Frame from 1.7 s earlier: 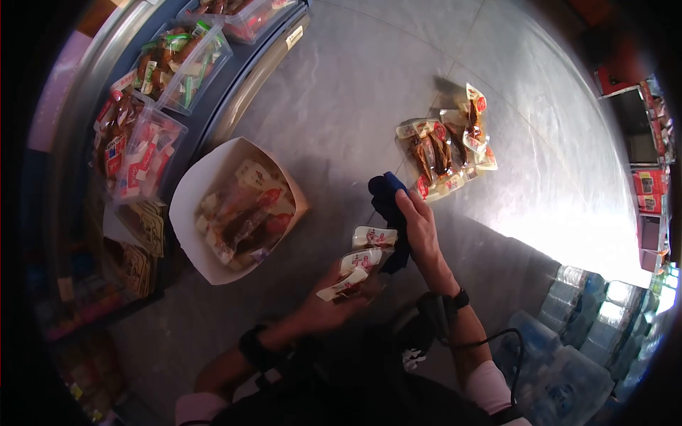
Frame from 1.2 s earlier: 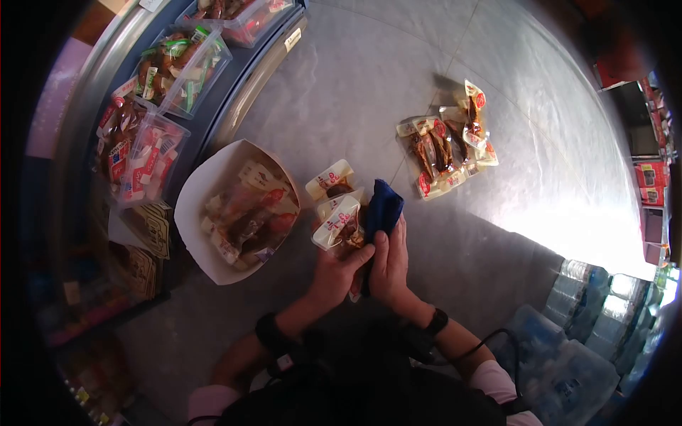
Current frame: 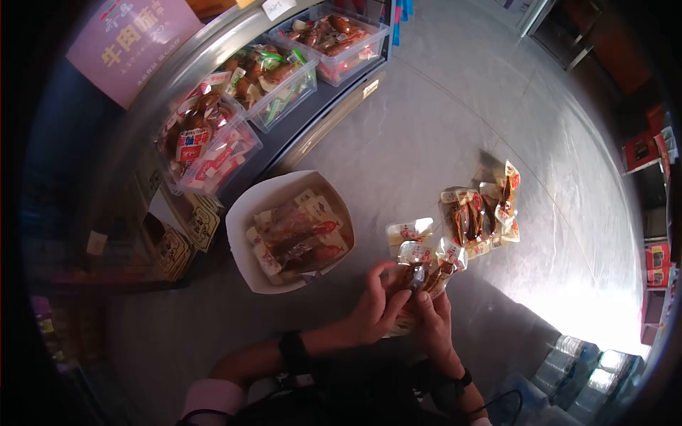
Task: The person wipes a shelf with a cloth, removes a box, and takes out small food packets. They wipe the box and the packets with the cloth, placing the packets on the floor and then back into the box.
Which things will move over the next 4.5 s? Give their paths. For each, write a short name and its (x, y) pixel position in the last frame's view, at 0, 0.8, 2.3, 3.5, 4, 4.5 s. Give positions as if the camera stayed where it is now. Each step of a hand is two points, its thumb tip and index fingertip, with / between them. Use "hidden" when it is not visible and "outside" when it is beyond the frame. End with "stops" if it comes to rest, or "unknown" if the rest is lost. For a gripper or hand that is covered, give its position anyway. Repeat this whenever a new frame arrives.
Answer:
bunch of meat snack packets: (419, 268) (293, 228) stops
cream-edged meat snack packet: hidden hidden (452, 270) (401, 278) (395, 268) (415, 297)
cream-edged meat snack packet: hidden hidden (484, 233) (435, 272) (404, 292) (422, 310)
left hand: (406, 295)/(392, 261) (343, 297)/(340, 266) (428, 308)/(447, 281) (395, 287)/(401, 279) (401, 304)/(408, 282) (403, 327)/(418, 303)
right hand: (421, 293)/(419, 275) (278, 209)/(268, 172) (473, 284)/(475, 278) (444, 283)/(433, 292) (482, 265)/(502, 260) (482, 267)/(479, 245)

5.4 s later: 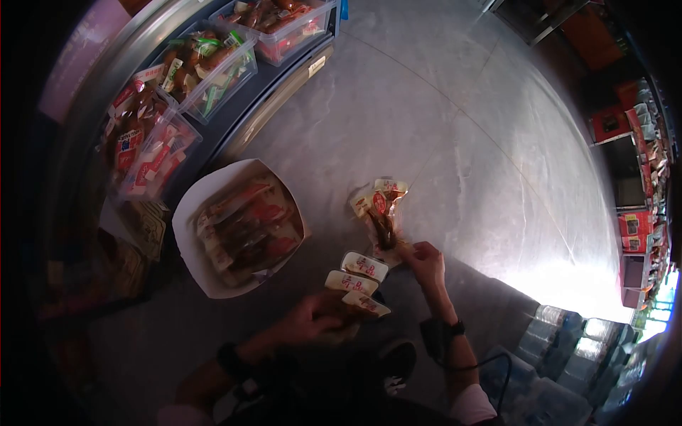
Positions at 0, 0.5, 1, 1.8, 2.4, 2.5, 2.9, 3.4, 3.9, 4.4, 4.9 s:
dark blue cloth: (388, 304) (388, 304) hidden hidden hidden hidden (373, 274) (409, 255) (384, 289) (420, 282) (404, 300)
cream-edged meat snack packet: (346, 294) (344, 287) (342, 280) (330, 256) (341, 267) (335, 262) (349, 253) (353, 300) (348, 290) (342, 280) (339, 269)
cream-edged meat snack packet: (358, 311) (358, 307) (358, 303) (361, 273) (385, 280) (382, 276) hidden hidden hidden (376, 317) (373, 295)
cream-edged meat snack packet: (361, 274) (361, 268) (361, 263) (346, 248) (366, 255) (363, 253) hidden hidden hidden (370, 296) (365, 275)
cream-edged meat snack packet: (379, 226) (384, 331) (353, 245) (351, 226) (374, 228) (374, 224) hidden hidden hidden (391, 277) (384, 253)
cream-edged meat snack packet: (389, 202) (389, 202) (415, 215) (387, 272) (411, 284) (408, 278) (422, 274) (415, 318) (409, 326) (402, 334) (403, 309)
left hand: (340, 324)/(343, 285) (350, 325)/(373, 315) (340, 315)/(334, 271) (368, 304)/(361, 275) (380, 323)/(380, 289) (379, 316)/(378, 284) (373, 309)/(374, 275) (363, 340)/(364, 299) (351, 351)/(365, 329) (344, 343)/(361, 316) (339, 343)/(354, 320)
right hand: (402, 253)/(412, 252) (411, 302)/(410, 292) (424, 230)/(427, 214) (384, 298)/(386, 293) (368, 293)/(357, 276) (382, 285)/(382, 272) (366, 310)/(362, 279) (422, 242)/(401, 239) (383, 310)/(371, 290) (432, 270)/(408, 267) (393, 316)/(384, 298)

